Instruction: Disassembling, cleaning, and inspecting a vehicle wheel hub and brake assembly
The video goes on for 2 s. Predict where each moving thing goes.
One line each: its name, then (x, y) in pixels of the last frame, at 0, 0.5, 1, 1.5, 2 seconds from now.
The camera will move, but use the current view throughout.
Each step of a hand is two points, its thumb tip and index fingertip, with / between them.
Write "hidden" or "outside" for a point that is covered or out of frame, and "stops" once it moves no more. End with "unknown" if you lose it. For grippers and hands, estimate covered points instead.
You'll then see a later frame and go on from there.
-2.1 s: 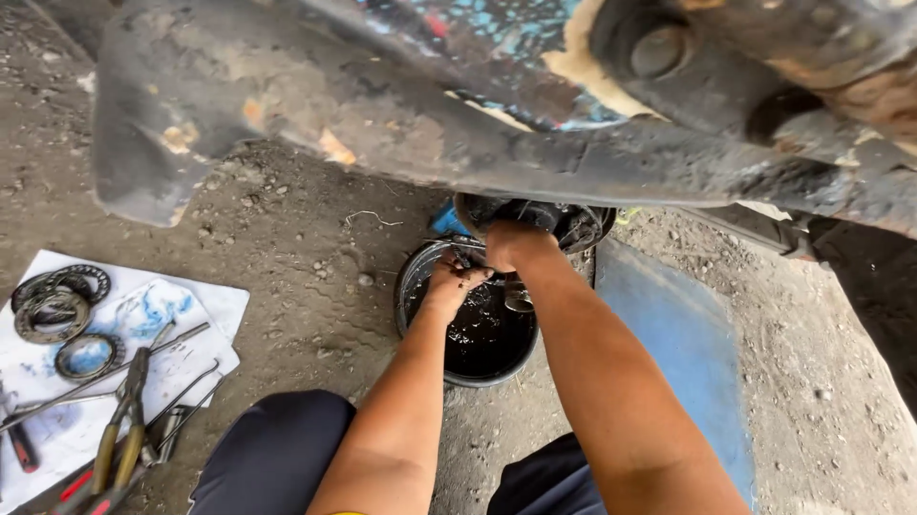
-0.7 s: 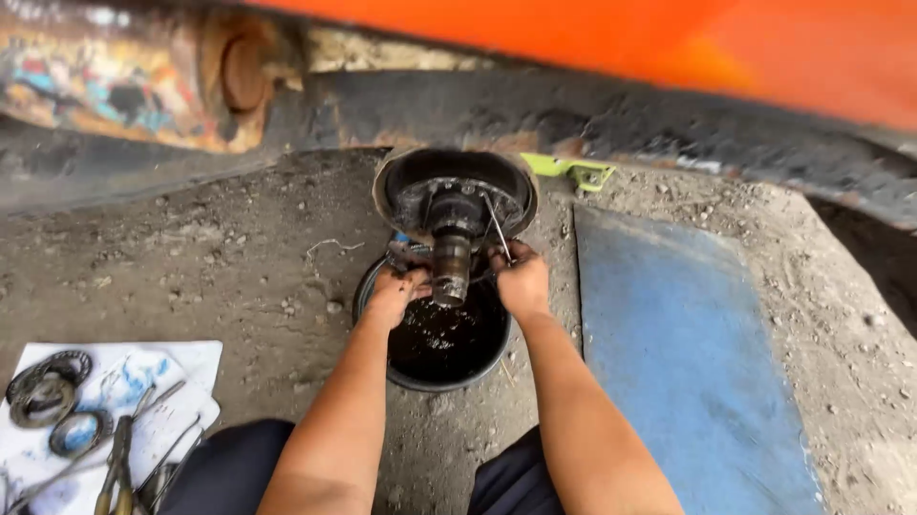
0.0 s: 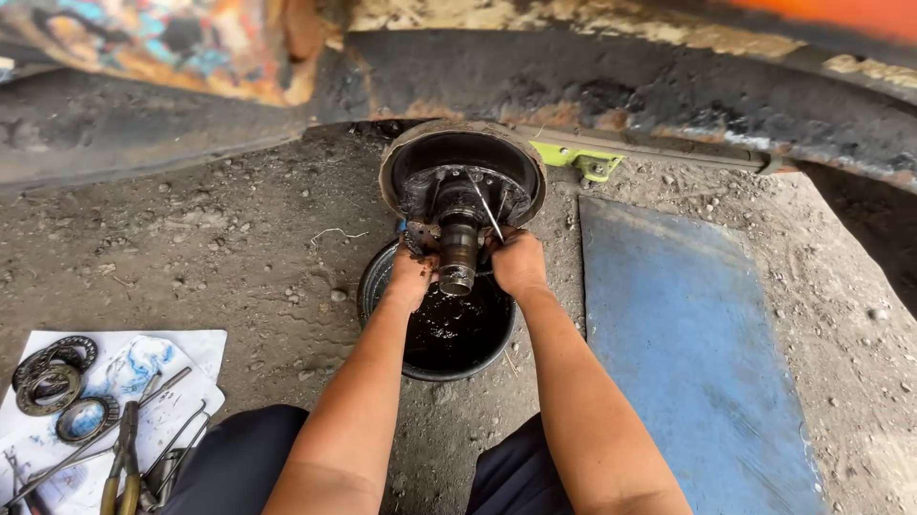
rusty curved brake shoe: (421, 243) (422, 264) (428, 249) (442, 297) (227, 309)
yellow-handled screwdriver: (496, 229) (495, 216) (501, 223) (506, 225) (518, 237)
left hand: (440, 255)/(433, 238) (451, 284)/(448, 267) (432, 239)/(440, 232) (411, 278)/(410, 283) (189, 324)/(214, 256)
right hand: (489, 239)/(491, 240) (507, 245)/(498, 246) (507, 249)/(501, 249) (502, 239)/(507, 219) (500, 259)/(508, 242)

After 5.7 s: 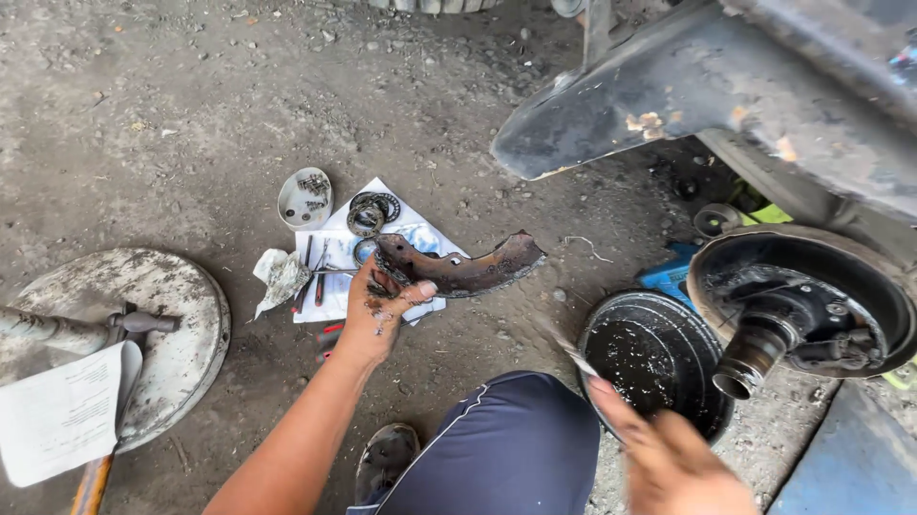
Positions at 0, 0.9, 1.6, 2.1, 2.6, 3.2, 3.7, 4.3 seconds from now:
rusty curved brake shoe: (461, 272) (438, 244) (426, 238) (431, 239) (414, 233) (428, 232) (423, 234) (412, 230)
yellow-handled screwdriver: (585, 366) (443, 284) (451, 276) (440, 271) (422, 270) (440, 273) (439, 270) (431, 266)
left hand: (428, 287)/(398, 275) (421, 281)/(386, 246) (401, 274)/(379, 237) (405, 272)/(373, 243) (386, 258)/(357, 234) (406, 263)/(391, 241) (397, 266)/(379, 235) (398, 260)/(376, 232)
right hand: (637, 452)/(629, 403) (489, 353)/(458, 288) (504, 354)/(469, 279) (486, 353)/(456, 278) (469, 356)/(432, 278) (486, 359)/(457, 284) (488, 361)/(457, 285) (478, 354)/(451, 277)

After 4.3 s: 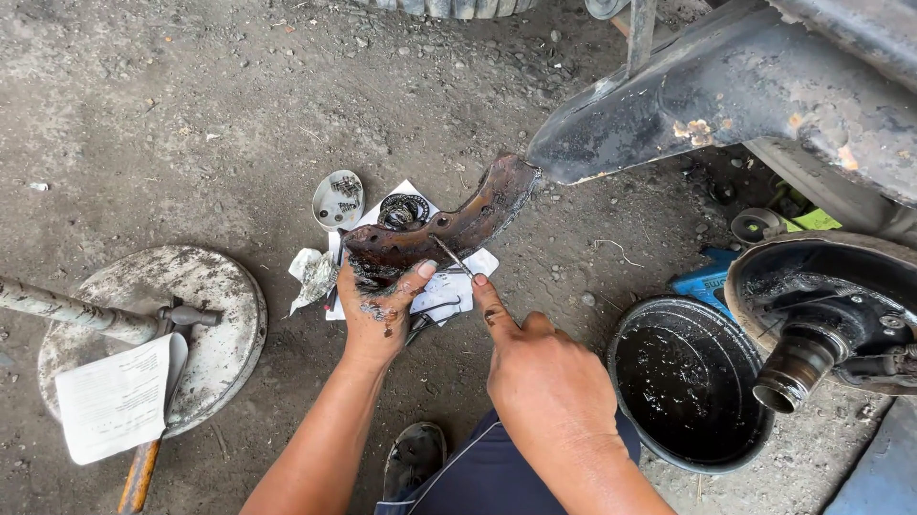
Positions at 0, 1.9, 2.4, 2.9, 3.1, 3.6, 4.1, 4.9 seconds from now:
rusty curved brake shoe: (450, 235) (196, 278) (198, 278) (221, 275) stops
yellow-handled screwdriver: (464, 269) hidden hidden (696, 405) (691, 408) (737, 387) (838, 441) (795, 342)
left hand: (433, 263)/(413, 235) (175, 250)/(162, 273) (177, 261)/(134, 280) (208, 239)/(172, 223) (322, 262)/(306, 282) (585, 281)/(608, 227) (808, 338)/(791, 339) (793, 315)/(778, 300)

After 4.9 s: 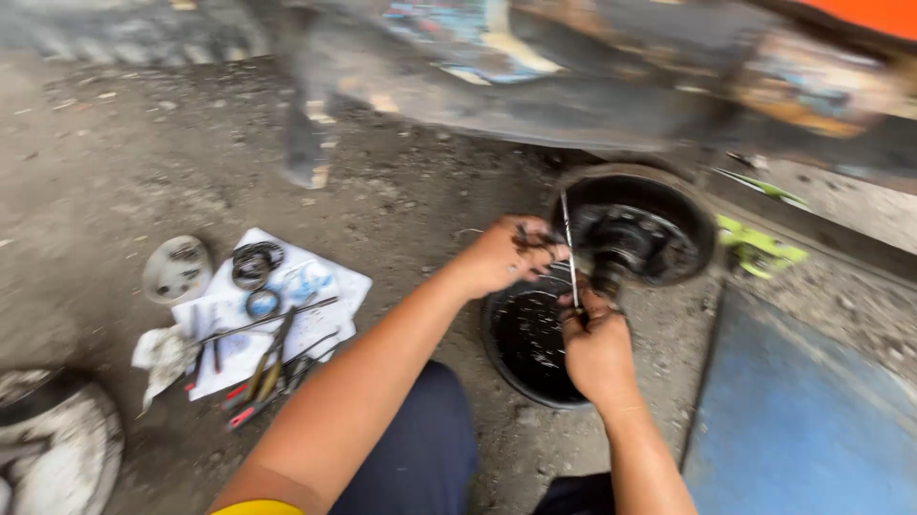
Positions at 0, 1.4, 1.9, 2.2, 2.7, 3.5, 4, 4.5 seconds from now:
yellow-handled screwdriver: (573, 275) (253, 365) (259, 350) stops
grease-stained white rag: (163, 358) (163, 358) (219, 307) (453, 279) (580, 331) (631, 330) (670, 300) (616, 316)
left hand: (567, 252)/(560, 244) (292, 343)/(288, 336) (219, 322)/(197, 332) (417, 279)/(428, 275) (546, 269)/(540, 250) (663, 313)/(651, 226) (629, 336)/(660, 272) (586, 311)/(610, 251)
right hand: (566, 310)/(564, 290) (570, 385)/(560, 359) (552, 366)/(545, 335) (464, 312)/(495, 229) (630, 359)/(665, 281) (620, 340)/(649, 293) (707, 283)/(662, 281) (612, 324)/(618, 316)

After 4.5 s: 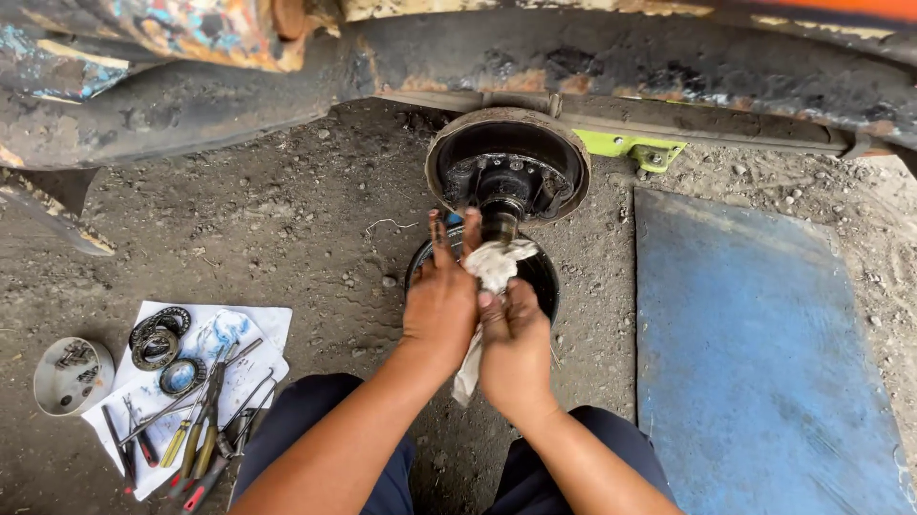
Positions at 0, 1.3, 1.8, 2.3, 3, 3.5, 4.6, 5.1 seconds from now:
grease-stained white rag: (490, 279) (555, 258) (556, 293) (555, 265) (612, 286) (599, 273) (473, 277) (587, 252)
left hand: (470, 280)/(469, 215) (479, 315)/(520, 244) (509, 334)/(525, 308) (508, 347)/(533, 316) (540, 393)/(525, 379) (501, 365)/(538, 341) (450, 248)/(470, 233) (496, 290)/(502, 224)
right hand: (479, 291)/(489, 279) (577, 237)/(545, 234) (576, 255)/(561, 276) (601, 233)/(569, 229) (684, 235)/(631, 274) (654, 252)/(627, 233) (528, 296)/(519, 258) (611, 264)/(634, 255)

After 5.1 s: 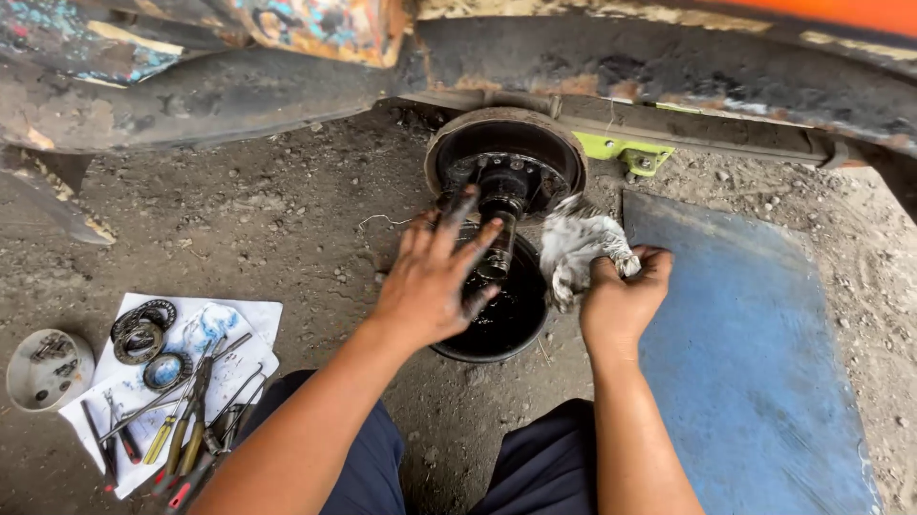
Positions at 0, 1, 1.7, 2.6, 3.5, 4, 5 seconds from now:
grease-stained white rag: (582, 250) (545, 274) (492, 273) (534, 274) (560, 274) (548, 306) (559, 270)
left hand: (495, 287)/(503, 222) (504, 327)/(502, 313) (504, 347)/(515, 317) (519, 360)/(526, 340) (525, 370)/(514, 340) (558, 384)/(551, 345) (501, 328)/(508, 316)
right hand: (605, 263)/(628, 254) (563, 254)/(574, 251) (476, 296)/(514, 232) (528, 262)/(528, 268) (575, 248)/(573, 264) (526, 296)/(525, 284) (567, 236)/(570, 233)

